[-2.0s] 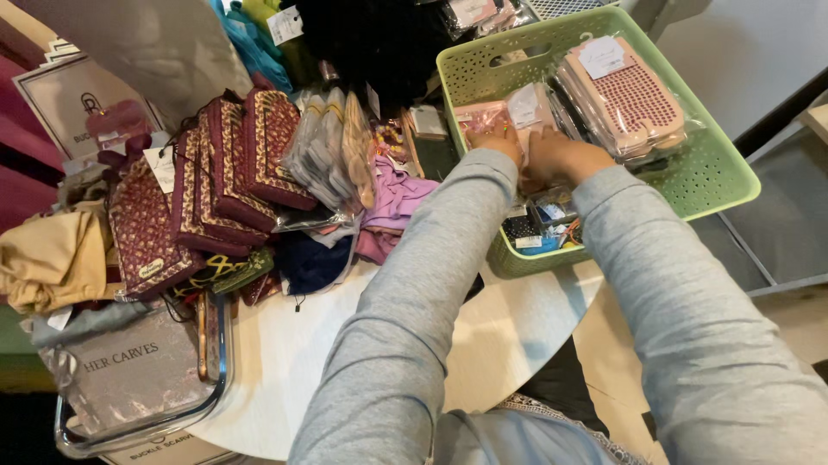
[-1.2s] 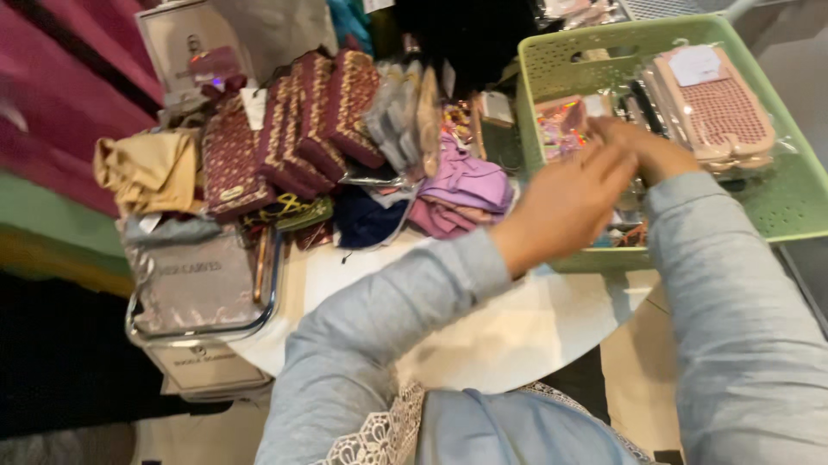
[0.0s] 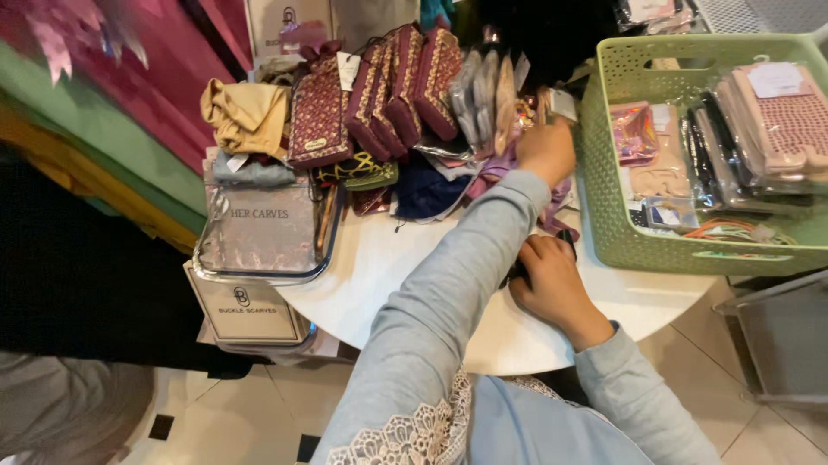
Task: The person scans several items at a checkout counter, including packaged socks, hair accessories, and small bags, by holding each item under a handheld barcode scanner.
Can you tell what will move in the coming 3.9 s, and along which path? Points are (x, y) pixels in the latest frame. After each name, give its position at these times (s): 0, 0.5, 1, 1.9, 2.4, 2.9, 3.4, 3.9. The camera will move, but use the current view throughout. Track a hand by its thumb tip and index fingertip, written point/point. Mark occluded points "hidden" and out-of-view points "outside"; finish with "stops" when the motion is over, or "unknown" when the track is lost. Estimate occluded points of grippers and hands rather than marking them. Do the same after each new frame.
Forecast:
black handheld barcode scanner: (528, 256) (535, 255) (532, 237) (551, 191) (510, 232) (513, 234) (545, 256) (546, 252)
packaged beige split-toe socks: (558, 114) (569, 108) (486, 140) (483, 210) (425, 176) (431, 179) (423, 175) (415, 171)
left hand: (564, 141)/(558, 135) (564, 133)/(569, 132) (449, 198)/(456, 178) (483, 226)/(473, 192) (432, 206)/(410, 174) (434, 211)/(418, 177) (424, 211)/(408, 178) (418, 211)/(396, 174)
right hand: (519, 284)/(520, 260) (532, 280)/(522, 242) (547, 276)/(543, 236) (527, 229)/(540, 204) (514, 271)/(519, 272) (516, 277)/(523, 274) (550, 308)/(556, 279) (546, 302)/(554, 298)

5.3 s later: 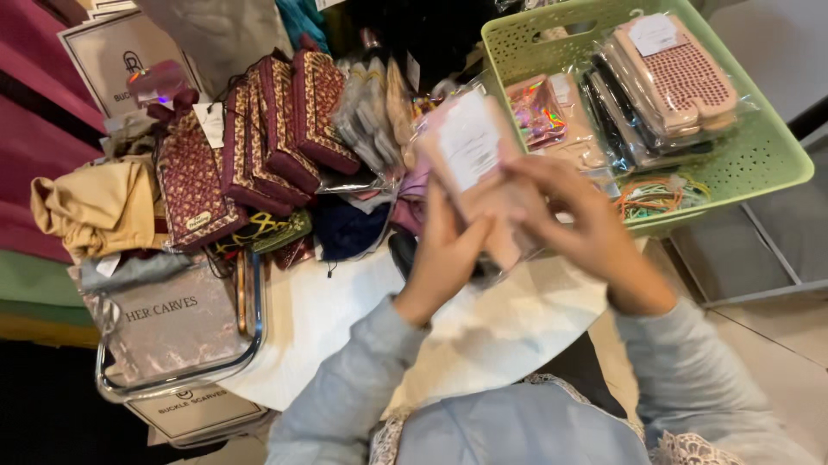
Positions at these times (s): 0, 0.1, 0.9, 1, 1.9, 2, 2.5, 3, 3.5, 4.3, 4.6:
black handheld barcode scanner: (409, 254) (409, 254) (409, 254) (409, 254) (409, 254) (409, 254) (409, 254) (409, 254) (433, 276) (513, 188) (522, 184)
packaged beige split-toe socks: (481, 174) (522, 147) (567, 110) (566, 107) (570, 117) stops
packaged long peach socks: (399, 110) (399, 110) (399, 110) (399, 110) (404, 98) (410, 104) (434, 115) (391, 134) (380, 135) (397, 127) (392, 128)
left hand: (489, 213)/(440, 151) (525, 185)/(471, 117) (577, 223)/(555, 176) (575, 223)/(555, 174) (411, 108)/(399, 117) (415, 126)/(394, 104) (431, 157)/(348, 91) (384, 138)/(369, 109) (375, 144)/(351, 109) (393, 160)/(361, 99) (387, 160)/(362, 100)
right hand: (514, 218)/(508, 162) (562, 160)/(551, 125) (561, 135)/(552, 97) (555, 153)/(544, 116) (456, 166)/(446, 146) (446, 150)/(436, 141) (435, 152)/(466, 96) (443, 264)/(433, 238) (470, 304)/(452, 270) (497, 230)/(491, 205) (498, 228)/(492, 198)

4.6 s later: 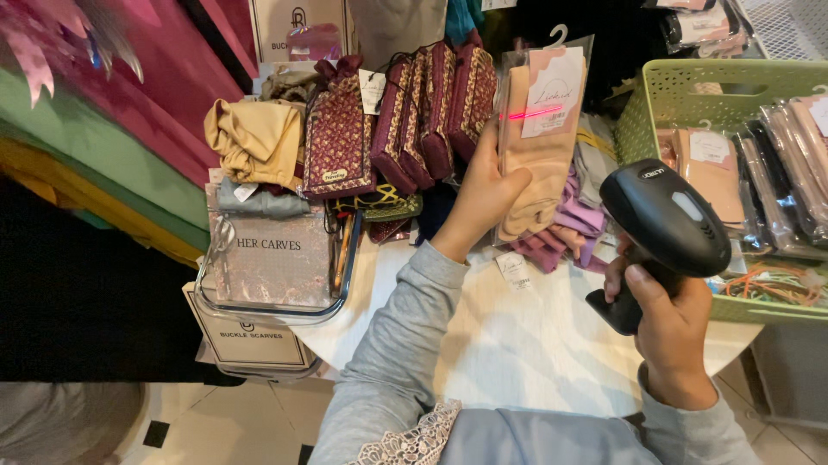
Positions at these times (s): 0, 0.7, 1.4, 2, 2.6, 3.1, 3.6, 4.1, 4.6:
black handheld barcode scanner: (660, 232) (655, 238) (512, 292) (531, 290) stops
packaged long peach socks: (540, 142) (537, 138) (511, 127) (569, 160) (703, 143) (710, 167) (735, 182) stops
packaged gray handsocks with yellow band: (594, 152) (594, 152) (594, 152) (594, 152) (594, 152) (594, 152) (674, 148) (761, 142) (598, 265)
left hand: (524, 171)/(520, 108) (524, 169)/(514, 104) (502, 159)/(486, 89) (558, 186)/(553, 122) (714, 235)/(712, 161) (716, 231)/(705, 192) (619, 137)/(625, 119) (621, 191)/(613, 112) (545, 186)/(518, 163)
right hand: (633, 269)/(630, 238) (629, 277)/(628, 245) (520, 321)/(514, 276) (587, 223)/(619, 169) (741, 187)/(759, 144) (730, 211)/(715, 192) (748, 233)/(762, 190) (666, 224)/(670, 183) (589, 204)/(573, 185)

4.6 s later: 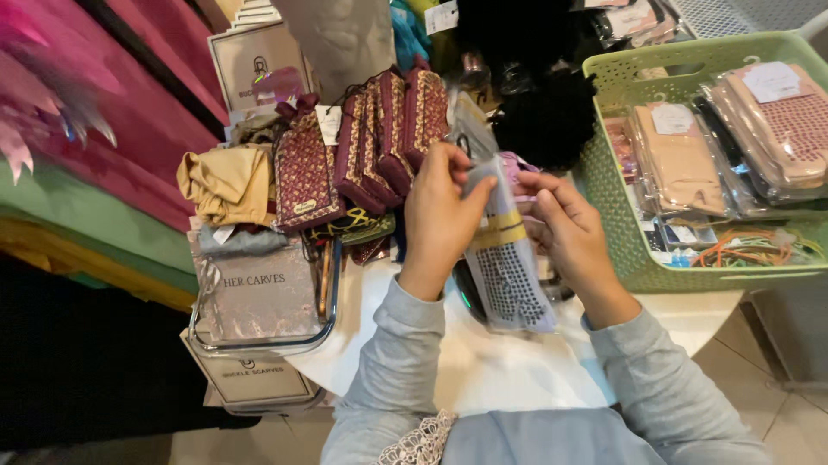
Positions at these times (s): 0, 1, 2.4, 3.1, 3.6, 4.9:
black handheld barcode scanner: (476, 300) (484, 292) (557, 249) (482, 299) (492, 293) (492, 293)
packaged gray handsocks with yellow band: (505, 248) (470, 162) (456, 181) (447, 176) (464, 171) (690, 133)
left hand: (492, 185)/(463, 167) (464, 184)/(456, 148) (460, 211)/(441, 182) (452, 209)/(425, 171) (481, 207)/(447, 171) (723, 131)/(685, 149)
right hand: (540, 194)/(524, 179) (503, 322)/(487, 272) (547, 273)/(546, 268) (506, 327)/(488, 287) (520, 290)/(518, 249) (650, 227)/(674, 191)

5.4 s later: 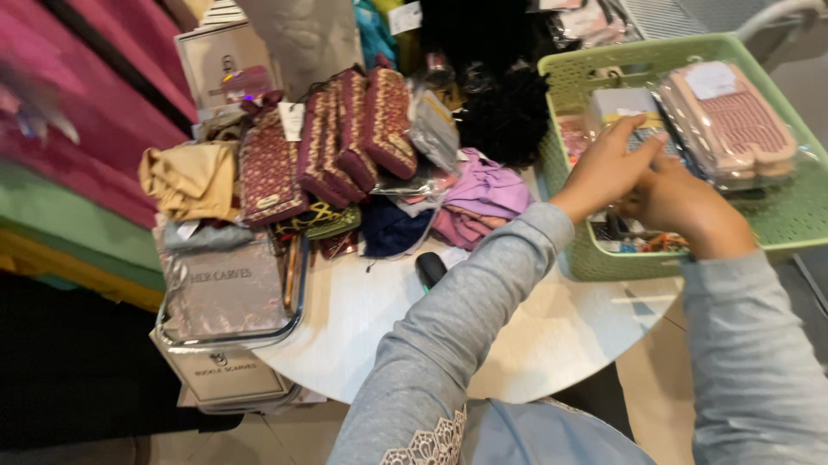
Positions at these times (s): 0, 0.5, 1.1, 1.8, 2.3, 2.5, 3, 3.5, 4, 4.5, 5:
black handheld barcode scanner: (432, 270) (432, 270) (432, 270) (432, 270) (432, 270) (432, 285) (471, 243) (453, 221) (446, 219) (456, 229) (462, 226)
packaged gray handsocks with yellow band: (433, 128) (431, 125) (420, 138) (451, 133) (423, 182) (419, 183) (414, 180) (422, 192) (420, 190) (413, 187) (407, 186)
left hand: (662, 137)/(648, 118) (444, 160)/(441, 138) (372, 161)/(378, 132) (407, 235)/(418, 174) (415, 205)/(418, 168) (415, 202)/(417, 168) (412, 200)/(410, 166) (418, 214)/(415, 185) (416, 214)/(413, 186) (410, 209)/(404, 184) (406, 206)/(400, 187)
right hand: (620, 204)/(610, 177) (533, 232)/(529, 192) (452, 169)/(463, 197) (471, 154)/(472, 116) (483, 281)/(473, 251) (470, 311)/(452, 273) (497, 272)/(505, 285) (490, 244)/(489, 241) (491, 240)/(490, 232) (496, 256)/(490, 246) (499, 254)/(502, 263)

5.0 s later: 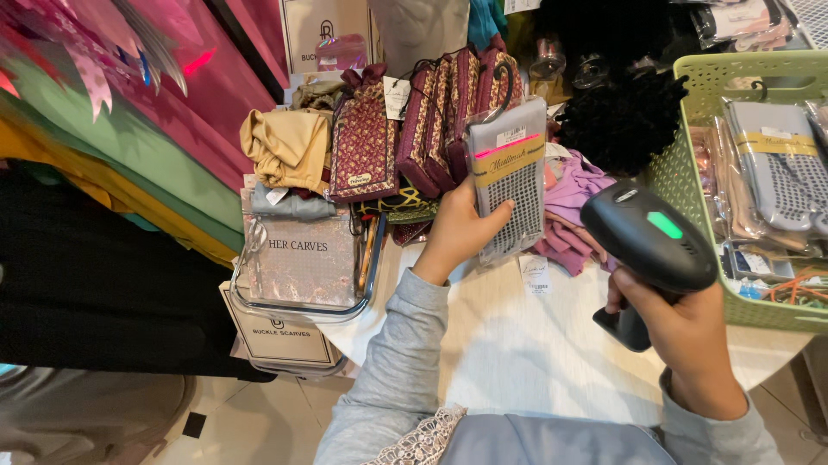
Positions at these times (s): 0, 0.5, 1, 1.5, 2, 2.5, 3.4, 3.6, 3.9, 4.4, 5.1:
black handheld barcode scanner: (646, 251) (658, 254) (666, 256) (648, 249) (653, 251) (660, 244) (665, 243) (636, 249) (549, 276) (535, 284) (612, 295)
packaged gray handsocks with yellow band: (510, 181) (510, 180) (509, 180) (513, 180) (511, 176) (513, 174) (510, 172) (510, 173) (502, 177) (499, 179) (661, 170)
left hand: (508, 203)/(502, 182) (510, 202)/(505, 177) (509, 202)/(504, 179) (507, 207)/(496, 180) (502, 203)/(490, 183) (499, 203)/(490, 175) (498, 202)/(491, 174) (499, 203)/(491, 172) (497, 201)/(486, 176) (494, 198)/(496, 179) (665, 188)/(639, 147)
right hand: (620, 274)/(619, 285) (629, 279)/(626, 287) (633, 280)/(632, 273) (621, 274)/(622, 285) (625, 271)/(620, 262) (630, 263)/(625, 245) (634, 261)/(628, 247) (608, 271)/(610, 268) (564, 313)/(557, 276) (548, 315)/(539, 269) (714, 261)/(748, 206)

